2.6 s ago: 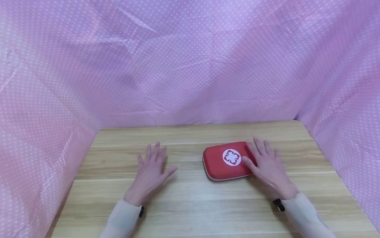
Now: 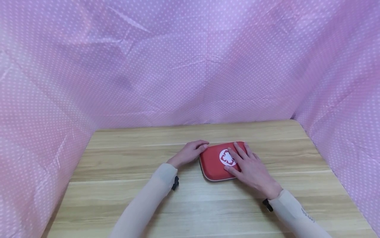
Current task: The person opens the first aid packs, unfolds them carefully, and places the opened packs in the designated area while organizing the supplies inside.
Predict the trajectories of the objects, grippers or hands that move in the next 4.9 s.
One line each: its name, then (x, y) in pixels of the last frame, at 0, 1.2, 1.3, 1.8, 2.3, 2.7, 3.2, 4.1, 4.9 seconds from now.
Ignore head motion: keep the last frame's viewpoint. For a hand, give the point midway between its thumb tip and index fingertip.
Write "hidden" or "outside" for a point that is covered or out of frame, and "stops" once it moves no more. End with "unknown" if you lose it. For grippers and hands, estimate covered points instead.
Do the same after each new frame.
left hand: (207, 146) (198, 151) (197, 151) (195, 153) (194, 159) (194, 162) (195, 168) (197, 175) (200, 181)

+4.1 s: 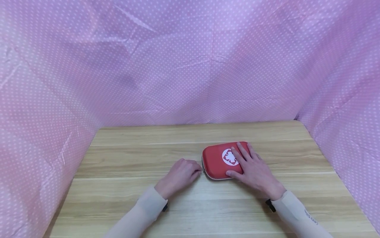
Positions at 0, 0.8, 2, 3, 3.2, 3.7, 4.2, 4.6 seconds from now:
red zippered first aid case: (229, 160) (229, 161) (223, 159) (218, 167) stops
left hand: (200, 174) (203, 180) (190, 153) (198, 144) (199, 144) (199, 144) (196, 146) (194, 148)

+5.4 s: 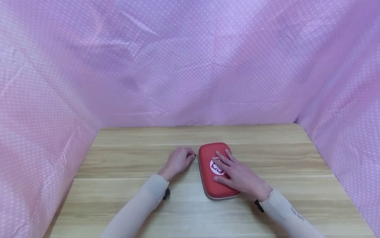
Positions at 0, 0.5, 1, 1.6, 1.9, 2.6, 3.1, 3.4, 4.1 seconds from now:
left hand: (193, 158) (194, 162) (194, 165) (195, 171) (195, 172) (196, 176) (197, 179) (197, 183) (198, 190)

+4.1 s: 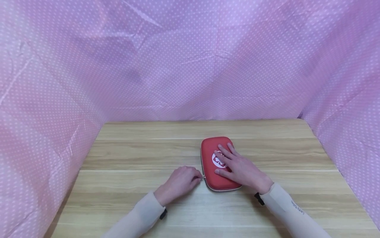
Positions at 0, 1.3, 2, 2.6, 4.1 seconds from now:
left hand: (200, 182) (204, 192) (190, 177) (186, 160) (192, 149)

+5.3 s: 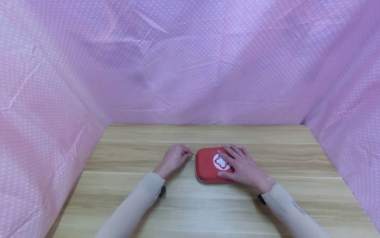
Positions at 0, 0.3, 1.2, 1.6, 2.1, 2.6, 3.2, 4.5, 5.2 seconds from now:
left hand: (190, 157) (190, 158) (189, 166) (188, 168) (188, 172) (189, 175) (190, 180) (194, 187) (198, 189)

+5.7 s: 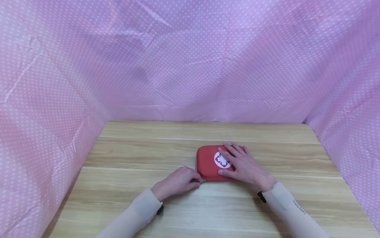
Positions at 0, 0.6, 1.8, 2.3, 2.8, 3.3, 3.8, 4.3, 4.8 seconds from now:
left hand: (200, 187) (198, 182) (208, 152) (207, 156) (204, 159) (198, 164) (201, 173) (201, 178) (201, 174)

